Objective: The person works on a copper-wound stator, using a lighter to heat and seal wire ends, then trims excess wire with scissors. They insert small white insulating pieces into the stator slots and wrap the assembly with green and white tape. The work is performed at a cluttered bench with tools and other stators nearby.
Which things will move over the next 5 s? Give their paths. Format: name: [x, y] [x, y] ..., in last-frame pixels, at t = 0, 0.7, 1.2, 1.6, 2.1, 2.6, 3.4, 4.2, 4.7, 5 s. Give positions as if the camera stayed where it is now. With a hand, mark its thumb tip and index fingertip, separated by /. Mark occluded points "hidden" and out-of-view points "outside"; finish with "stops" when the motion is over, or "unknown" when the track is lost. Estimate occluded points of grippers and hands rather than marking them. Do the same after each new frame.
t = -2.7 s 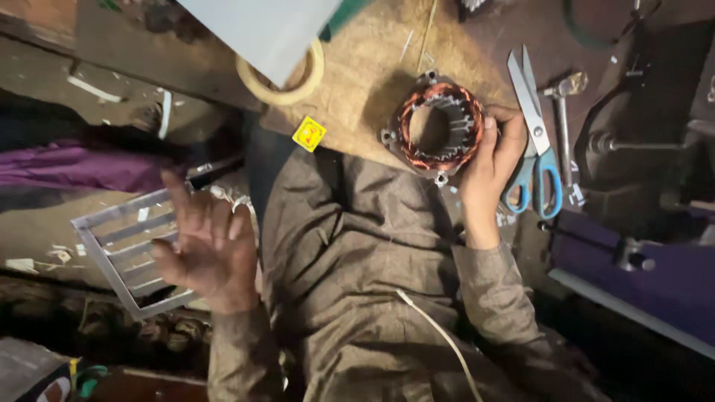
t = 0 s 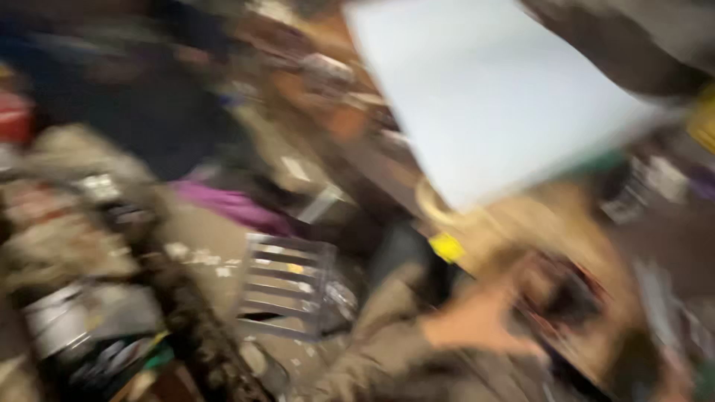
copper-wound stator: [559, 297] [549, 276] [549, 276] [533, 268] [529, 264] [530, 270] [529, 271] [536, 279] [545, 278] [541, 274]
green insulating strip: hidden [576, 352] [592, 369] [535, 350] [549, 236] [547, 238] [554, 236] [554, 258] [553, 271] [521, 331]
left hand: [534, 349]/[525, 250] [486, 293]/[505, 254] [486, 272]/[489, 238] [526, 257]/[523, 229] [518, 241]/[521, 232] [518, 244]/[542, 223] [517, 243]/[535, 216] [526, 270]/[562, 248] [541, 287]/[580, 259] [543, 293]/[576, 260]

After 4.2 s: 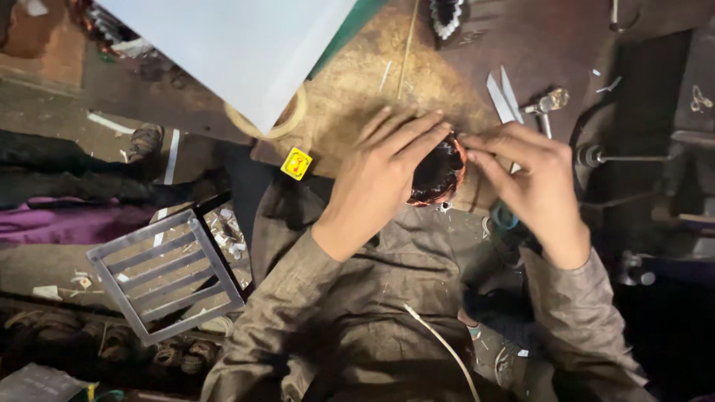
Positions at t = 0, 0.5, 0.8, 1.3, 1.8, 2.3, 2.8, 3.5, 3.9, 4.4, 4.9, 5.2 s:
copper-wound stator: [433, 168] [442, 162] [438, 159] [435, 158] [423, 159] [423, 159] [423, 159] [423, 158] [425, 157] [422, 153] [416, 157] [416, 160]
green insulating strip: [441, 137] [447, 151] [436, 227] [446, 271] [395, 276] [382, 279] [397, 200] [391, 197] [414, 188] [419, 112] [382, 81] [424, 101]
left hand: [418, 163]/[444, 123] [439, 174]/[465, 128] [443, 180]/[461, 130] [441, 196]/[458, 128] [406, 233]/[392, 216] [418, 236]/[406, 221] [386, 209]/[380, 196] [367, 195]/[351, 183] [385, 176]/[375, 172] [394, 131]/[388, 131] [383, 126]/[371, 135] [393, 133]/[386, 131]
right hand: [473, 154]/[471, 139] [465, 160]/[477, 163] [462, 176]/[472, 169] [453, 198]/[461, 190] [448, 195]/[458, 185] [441, 204]/[453, 191] [441, 204]/[445, 198] [429, 206]/[415, 199] [431, 208]/[419, 197] [424, 204]/[415, 191] [413, 127]/[430, 104] [419, 127]/[431, 110]

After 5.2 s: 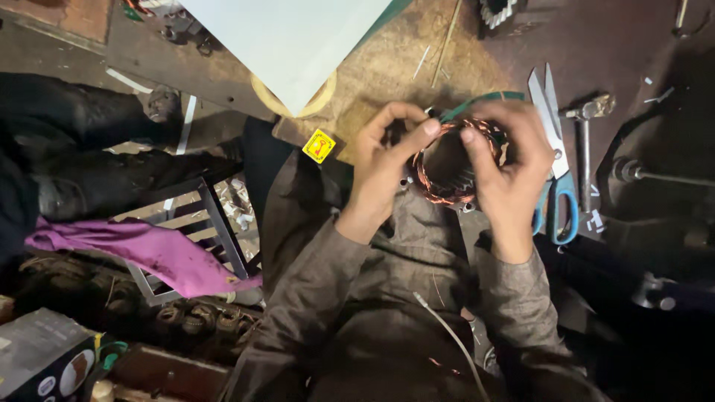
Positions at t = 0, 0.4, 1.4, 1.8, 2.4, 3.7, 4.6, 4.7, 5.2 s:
copper-wound stator: [454, 161] [457, 165] [483, 174] [480, 170] [466, 171] [466, 159] [452, 158] [452, 161] [440, 155]
green insulating strip: [475, 100] [464, 116] hidden hidden hidden hidden hidden hidden hidden
left hand: [434, 129]/[427, 127] [438, 134]/[442, 118] [491, 186]/[509, 139] [491, 200]/[510, 149] [482, 157]/[507, 131] [476, 129]/[470, 112] [422, 191]/[431, 160] [436, 209]/[441, 157] [454, 211]/[440, 172]
right hand: [466, 128]/[483, 112] [481, 116]/[489, 102] [517, 148]/[538, 145] [498, 174]/[516, 173] [503, 162]/[510, 169] [481, 139]/[506, 130] [420, 211]/[437, 183] [442, 222]/[452, 178] [472, 196]/[473, 170]

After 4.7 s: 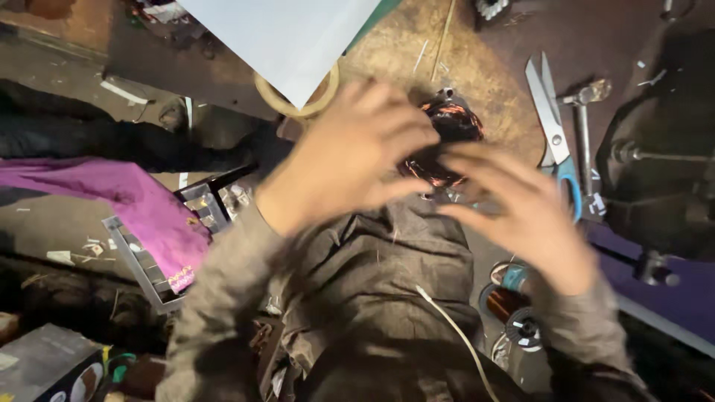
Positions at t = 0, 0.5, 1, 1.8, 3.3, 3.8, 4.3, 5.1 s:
roll of masking tape: [296, 78] [296, 78] [296, 78] [296, 78] [276, 196] [337, 254] [372, 224] [330, 241]
left hand: [429, 191]/[431, 139] [449, 194]/[432, 155] [500, 207]/[492, 77] [409, 148]/[391, 123] [271, 219]/[270, 197] [365, 293]/[328, 225] [377, 281]/[358, 252] [378, 266]/[363, 240]
right hand: [438, 206]/[445, 161] [465, 177]/[465, 151] [586, 99]/[584, 107] [496, 137]/[523, 134] [488, 271]/[477, 214] [394, 244]/[388, 178] [402, 208]/[373, 205] [389, 228]/[383, 216]

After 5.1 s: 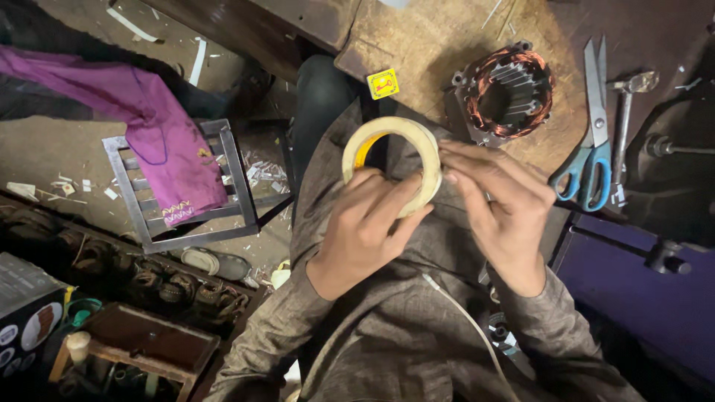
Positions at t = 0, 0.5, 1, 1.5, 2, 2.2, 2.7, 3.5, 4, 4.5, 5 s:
roll of masking tape: [391, 166] [394, 163] [383, 157] [403, 161] [399, 192] [403, 200] [359, 185] [418, 173] [337, 68] [384, 7] [384, 7]
strip of white tape: hidden hidden hidden hidden hidden hidden [441, 205] [512, 204] [584, 197] [632, 194] [627, 179]
left hand: [425, 208]/[423, 173] [416, 202]/[422, 169] [407, 197]/[415, 161] [424, 207]/[430, 170] [380, 221]/[386, 196] [391, 241]/[393, 213] [365, 207]/[367, 181] [436, 201]/[436, 183] [402, 96]/[388, 43] [425, 51]/outside [556, 132]/[550, 116]
right hand: [449, 167]/[448, 151] [447, 171]/[462, 171] [442, 174]/[452, 164] [439, 197]/[456, 164] [465, 188]/[456, 183] [449, 194]/[455, 204] [485, 202]/[497, 210] [587, 212]/[578, 212] [701, 210]/[696, 215] [643, 195]/[693, 199] [631, 178]/[693, 175]

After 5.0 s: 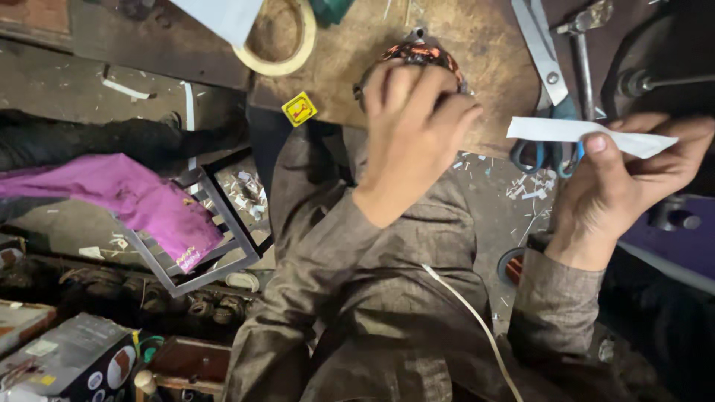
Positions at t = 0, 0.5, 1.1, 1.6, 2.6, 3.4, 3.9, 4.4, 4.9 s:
copper-wound stator: [416, 80] [420, 90] [427, 85] [426, 91] [415, 82] [405, 88] [400, 85] [400, 84] [401, 91]
strip of white tape: [590, 135] [479, 146] [480, 131] [478, 119] [460, 106] [436, 125] [432, 123] [423, 129] [414, 135]
left hand: [477, 111]/[464, 96] [412, 130]/[387, 99] [420, 145]/[413, 127] [412, 148]/[406, 128] [451, 131]/[439, 115] [423, 145]/[415, 123] [429, 134]/[422, 123] [427, 128]/[423, 110] [357, 139]/[332, 114]
right hand: [591, 135]/[670, 114] [486, 137]/[537, 133] [501, 129]/[537, 121] [511, 101]/[524, 95] [478, 91]/[488, 88] [454, 112]/[468, 105] [442, 133]/[446, 109] [515, 146]/[526, 146] [694, 216]/[708, 221]

